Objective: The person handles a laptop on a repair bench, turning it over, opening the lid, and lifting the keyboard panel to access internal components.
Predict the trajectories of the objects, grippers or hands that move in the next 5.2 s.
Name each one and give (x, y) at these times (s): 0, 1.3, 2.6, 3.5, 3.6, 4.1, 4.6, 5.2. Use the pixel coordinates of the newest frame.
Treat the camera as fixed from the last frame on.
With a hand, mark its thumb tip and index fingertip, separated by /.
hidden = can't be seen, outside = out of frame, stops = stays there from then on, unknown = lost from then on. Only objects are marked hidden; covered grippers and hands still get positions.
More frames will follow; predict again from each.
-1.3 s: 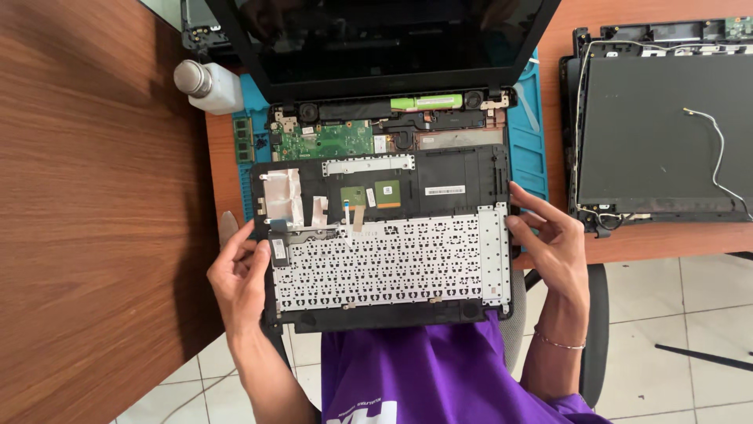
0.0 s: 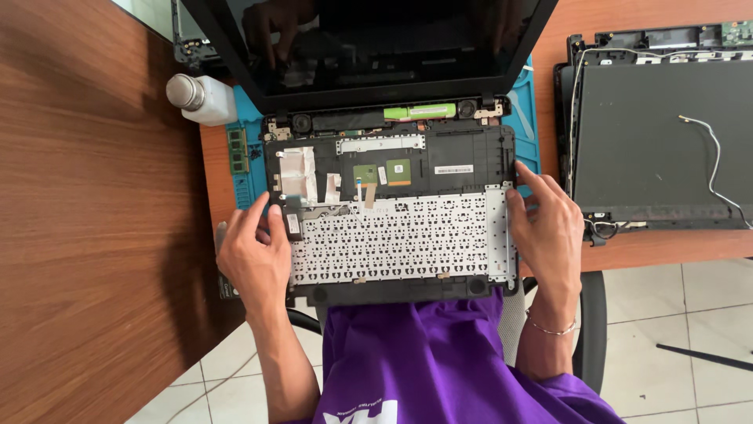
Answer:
black laptop keyboard panel with silver backplate: (393, 217) (409, 212) stops
left hand: (273, 207)/(266, 196) (437, 142)/(439, 133) (478, 116)/(480, 112) (470, 119)/(476, 111) (461, 123)/(477, 108) (465, 115)/(477, 101) (463, 124)/(481, 110) (469, 112)/(485, 100)
right hand: (512, 190)/(519, 161) (490, 126)/(498, 112) (505, 116)/(512, 100) (503, 117)/(508, 102) (504, 117)/(509, 102) (510, 113)/(512, 99) stops

